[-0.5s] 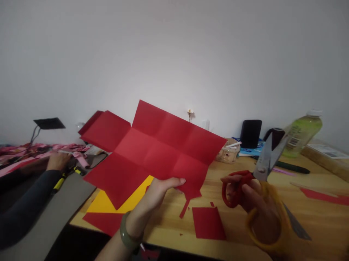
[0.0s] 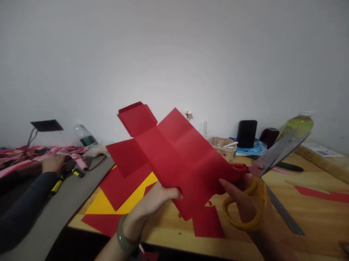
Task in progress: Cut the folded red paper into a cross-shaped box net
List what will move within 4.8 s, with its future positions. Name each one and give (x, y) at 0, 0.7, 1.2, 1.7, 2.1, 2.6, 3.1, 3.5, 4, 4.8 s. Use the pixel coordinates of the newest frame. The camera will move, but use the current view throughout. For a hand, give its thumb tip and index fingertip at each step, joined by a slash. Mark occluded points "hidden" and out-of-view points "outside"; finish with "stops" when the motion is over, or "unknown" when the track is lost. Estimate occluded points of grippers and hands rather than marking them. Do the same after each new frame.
red paper box net: (172, 159) (187, 150) (169, 141) (163, 140) (164, 142) (164, 142) (164, 140) (164, 140) (164, 140) (161, 136)
scissors with red and yellow handles: (255, 174) (255, 197) (237, 198) (220, 200) (207, 201) (208, 202) (208, 201) (208, 200) (208, 199) (210, 203)
left hand: (182, 192)/(183, 183) (191, 180)/(187, 165) (179, 163)/(174, 153) (176, 160)/(171, 150) (176, 162)/(173, 152) (176, 163)/(172, 151) (176, 163)/(174, 154) (175, 162)/(173, 153) (175, 163)/(173, 153) (174, 163)/(171, 150)
right hand: (216, 176)/(223, 171) (220, 196)/(224, 191) unknown

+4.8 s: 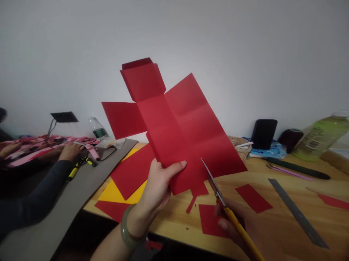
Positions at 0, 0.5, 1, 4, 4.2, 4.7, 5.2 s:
red paper box net: (176, 130) (177, 131) (181, 133) (187, 143) (189, 148) (184, 138) (183, 139)
scissors with red and yellow handles: (224, 204) (224, 205) (223, 203) (302, 199) (262, 200) hidden hidden
left hand: (188, 159)/(184, 145) (190, 160)/(185, 143) (192, 162)/(188, 149) (184, 153)/(184, 150) (188, 157)/(189, 155) (182, 152)/(182, 148) (183, 152)/(183, 148)
right hand: (213, 215)/(221, 223) (213, 217)/(224, 226) (213, 217)/(219, 226) (295, 218)/(254, 220) (243, 207)/(230, 207) unknown

